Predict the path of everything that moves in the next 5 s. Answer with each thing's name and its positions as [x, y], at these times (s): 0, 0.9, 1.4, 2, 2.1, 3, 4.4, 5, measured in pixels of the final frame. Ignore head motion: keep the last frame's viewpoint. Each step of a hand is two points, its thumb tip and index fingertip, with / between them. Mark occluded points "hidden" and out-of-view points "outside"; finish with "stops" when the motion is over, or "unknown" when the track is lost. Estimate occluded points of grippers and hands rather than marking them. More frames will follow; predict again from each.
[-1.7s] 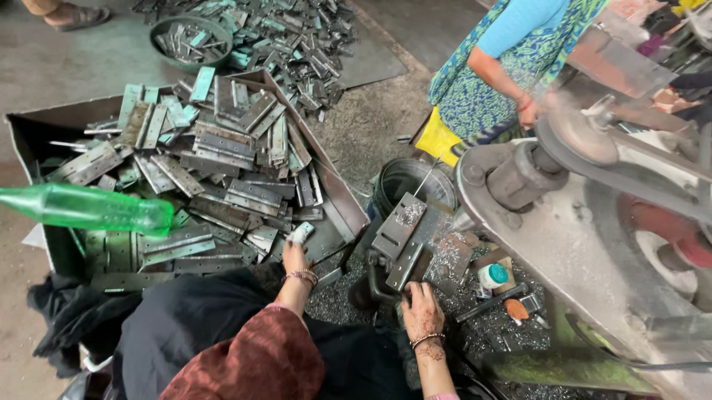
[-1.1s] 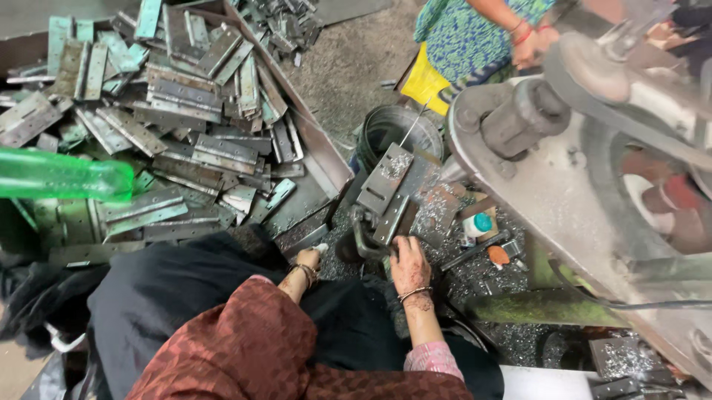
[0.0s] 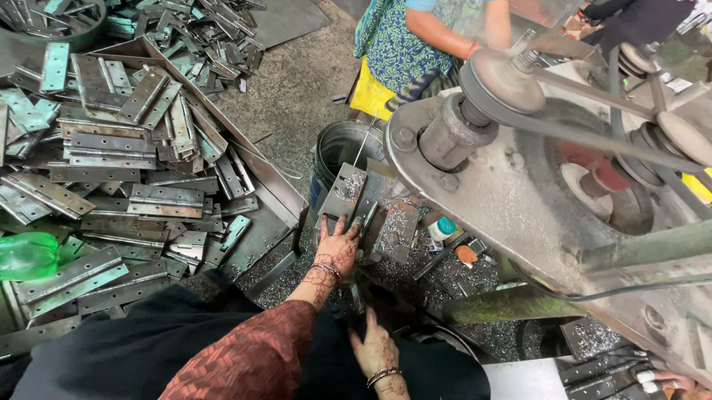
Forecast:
steel hinge: [368, 219] [371, 201] [367, 199] [373, 191] [372, 190] hidden hidden hidden
steel hinge: [355, 251] [359, 231] [356, 229] [360, 224] [360, 222] [369, 184] [373, 192] [373, 192]
steel hinge: [166, 201] [166, 201] [166, 201] [166, 201] [166, 201] [166, 201] [166, 201] [180, 223]
bent metal lever handle: [356, 298] [350, 306] [347, 309] [352, 297] [351, 301] [349, 298] [361, 293] [369, 304]
left hand: [350, 254]/[359, 235] [357, 236]/[357, 232] [354, 231]/[358, 223] [356, 229]/[357, 221] [357, 226]/[358, 217] [359, 222]/[358, 215] [233, 221]/[233, 206] [215, 230]/[221, 219]
right hand: [351, 333]/[371, 307] [341, 337]/[361, 314] [340, 344]/[362, 322] [350, 334]/[369, 310] [346, 335]/[366, 312] [343, 331]/[362, 311] [363, 328]/[379, 301] [365, 327]/[377, 293]

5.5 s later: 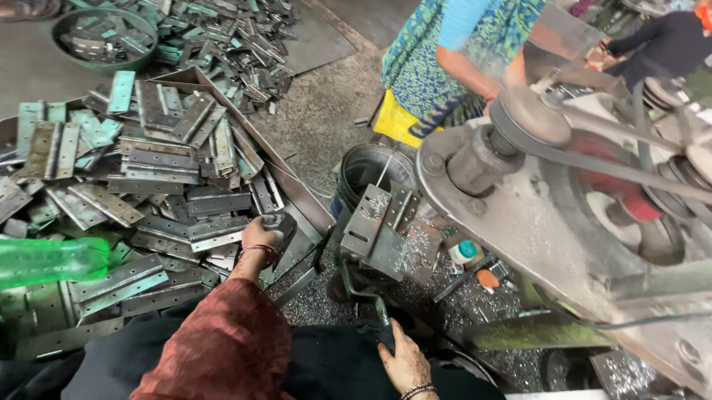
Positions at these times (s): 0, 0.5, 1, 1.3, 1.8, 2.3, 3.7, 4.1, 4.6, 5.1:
steel hinge: [278, 230] [392, 250] [389, 247] [393, 242] [390, 233] [393, 228] [401, 207] [400, 234] [414, 261] [421, 275]
left hand: [277, 234]/[270, 221] [384, 296]/[385, 263] [377, 275]/[390, 251] [378, 270]/[392, 246] [380, 255]/[379, 250] [379, 251]/[379, 246] [384, 233]/[384, 226] [373, 265]/[370, 258] [370, 285]/[379, 269] [374, 259]/[379, 248]
right hand: [379, 347]/[394, 319] [379, 344]/[394, 315] [377, 340]/[394, 314] [366, 352]/[384, 330] [374, 339]/[391, 320] [365, 347]/[387, 325] [366, 346]/[382, 329] [374, 334]/[391, 320] [379, 336]/[394, 323] [415, 289]/[418, 284]

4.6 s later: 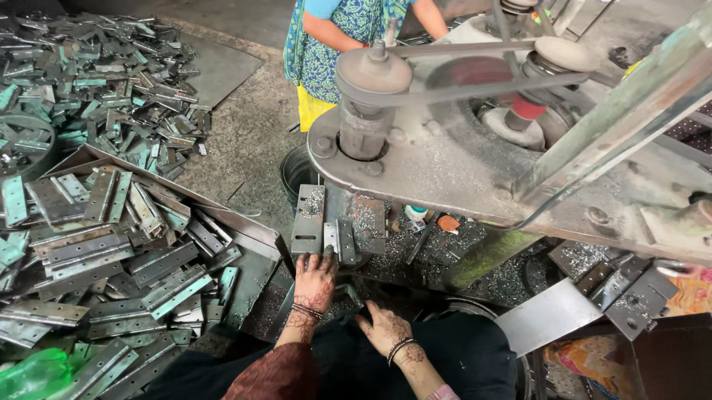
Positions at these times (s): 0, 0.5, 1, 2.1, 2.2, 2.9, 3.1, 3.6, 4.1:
steel hinge: [338, 241] [354, 252] [337, 235] [336, 219] [334, 216] [336, 215] [335, 212] [335, 205] [333, 203]
bent metal lever handle: [353, 296] [349, 292] [349, 292] [352, 299] [353, 304] [353, 308] [353, 305] [352, 311] [350, 293]
left hand: [331, 276]/[335, 259] [326, 251]/[327, 240] [339, 275]/[330, 250] [335, 242]/[334, 236] [336, 241]/[335, 237] [340, 242]/[337, 233] [336, 243]/[336, 232] [332, 233]/[335, 229] [332, 232]/[330, 225]
right hand: [356, 318]/[369, 301] [377, 263]/[379, 257] [348, 273]/[339, 251] [356, 330]/[368, 302] [353, 331]/[367, 306] [353, 339]/[365, 312] [354, 335]/[366, 308] [351, 339]/[362, 312] [356, 323]/[365, 297]

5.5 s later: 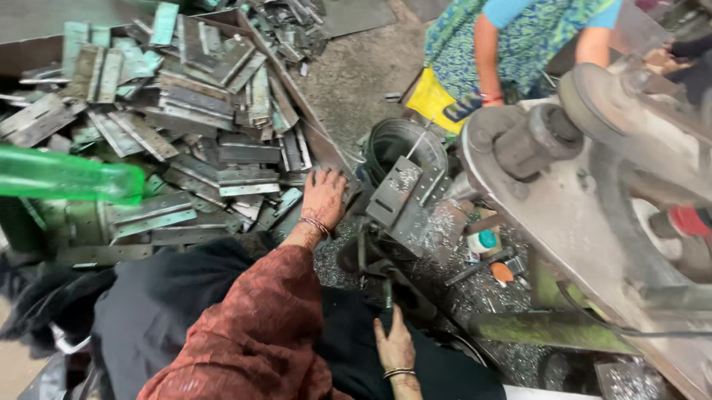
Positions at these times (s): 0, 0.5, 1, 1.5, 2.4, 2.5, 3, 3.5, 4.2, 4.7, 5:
steel hinge: [248, 181] [236, 183] [253, 180] [418, 217] [424, 219] [423, 218] [423, 220] [425, 223] [425, 214] [434, 207] [434, 204]
bent metal lever handle: [387, 292] [388, 285] [387, 282] [391, 282] [402, 279] [396, 284] [394, 283] [396, 281] [394, 280] [395, 277] [388, 287]
left hand: [338, 198]/[344, 181] [257, 195]/[257, 180] [267, 186]/[257, 177] [395, 258]/[405, 230] [383, 252]/[407, 234] [384, 244]/[408, 233] [385, 240]/[406, 231] [398, 231]/[396, 222] [396, 225]/[394, 223] [399, 232]/[394, 232] [398, 228]/[395, 229]
right hand: [375, 319]/[396, 302] [381, 317]/[400, 296] [379, 312]/[398, 291] [380, 316]/[401, 295] [381, 317]/[403, 297] [380, 321]/[404, 299] [379, 318]/[401, 301] [380, 317]/[402, 299] [378, 316]/[399, 298] [386, 309]/[405, 291] [374, 320]/[397, 301]

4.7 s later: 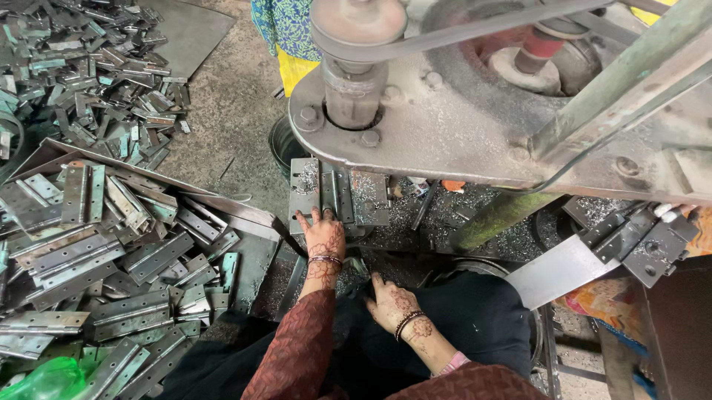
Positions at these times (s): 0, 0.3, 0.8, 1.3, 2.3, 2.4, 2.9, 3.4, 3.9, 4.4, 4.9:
steel hinge: [336, 197] [336, 194] [336, 190] [337, 189] [334, 183] [336, 182] [336, 185] [337, 192] [337, 204] [339, 220] [331, 231]
bent metal lever handle: [360, 268] [364, 278] [361, 269] [366, 281] [360, 272] [362, 270] [363, 283] [364, 270] [361, 279] [363, 279] [360, 269]
left hand: [337, 229]/[335, 230] [335, 225]/[335, 227] [332, 219]/[334, 216] [338, 216]/[336, 211] [331, 213]/[330, 204] [332, 210]/[330, 203] [333, 209]/[330, 202] [335, 240]/[333, 233] [347, 248]/[333, 225] [331, 255]/[333, 236] [323, 236]/[319, 223]
right hand: [369, 301]/[378, 273] [371, 315]/[379, 284] [370, 306]/[379, 279] [371, 312]/[380, 286] [368, 306]/[378, 277] [369, 304]/[378, 274] [370, 317]/[379, 289] [369, 302]/[379, 273] [368, 313]/[378, 283] [369, 312]/[378, 282] [370, 270]/[376, 250]

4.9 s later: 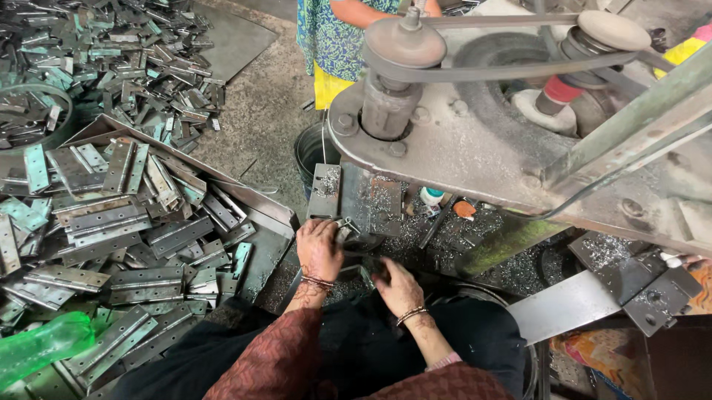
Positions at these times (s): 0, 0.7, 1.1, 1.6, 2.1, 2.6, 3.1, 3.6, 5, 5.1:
steel hinge: [346, 233] [354, 224] [352, 219] [353, 217] [356, 218] [353, 207] [354, 204] [355, 197] [351, 180] [351, 180]
bent metal lever handle: [366, 274] [365, 274] [365, 274] [367, 284] [370, 294] [365, 280] [368, 289] [365, 292] [365, 278] [362, 279]
left hand: [338, 236]/[336, 223] [339, 253]/[336, 227] [347, 249]/[347, 232] [348, 247]/[348, 231] [350, 242]/[348, 224] [350, 232]/[348, 228] [353, 236]/[351, 227] [354, 227]/[352, 216] [259, 248]/[248, 236] [240, 260]/[226, 246]
right hand: [375, 277]/[384, 259] [365, 253]/[357, 241] [369, 313]/[379, 277] [369, 321]/[382, 290] [369, 326]/[382, 299] [369, 310]/[382, 290] [368, 319]/[383, 296] [367, 322]/[379, 298] [370, 307]/[379, 283] [367, 307]/[376, 282]

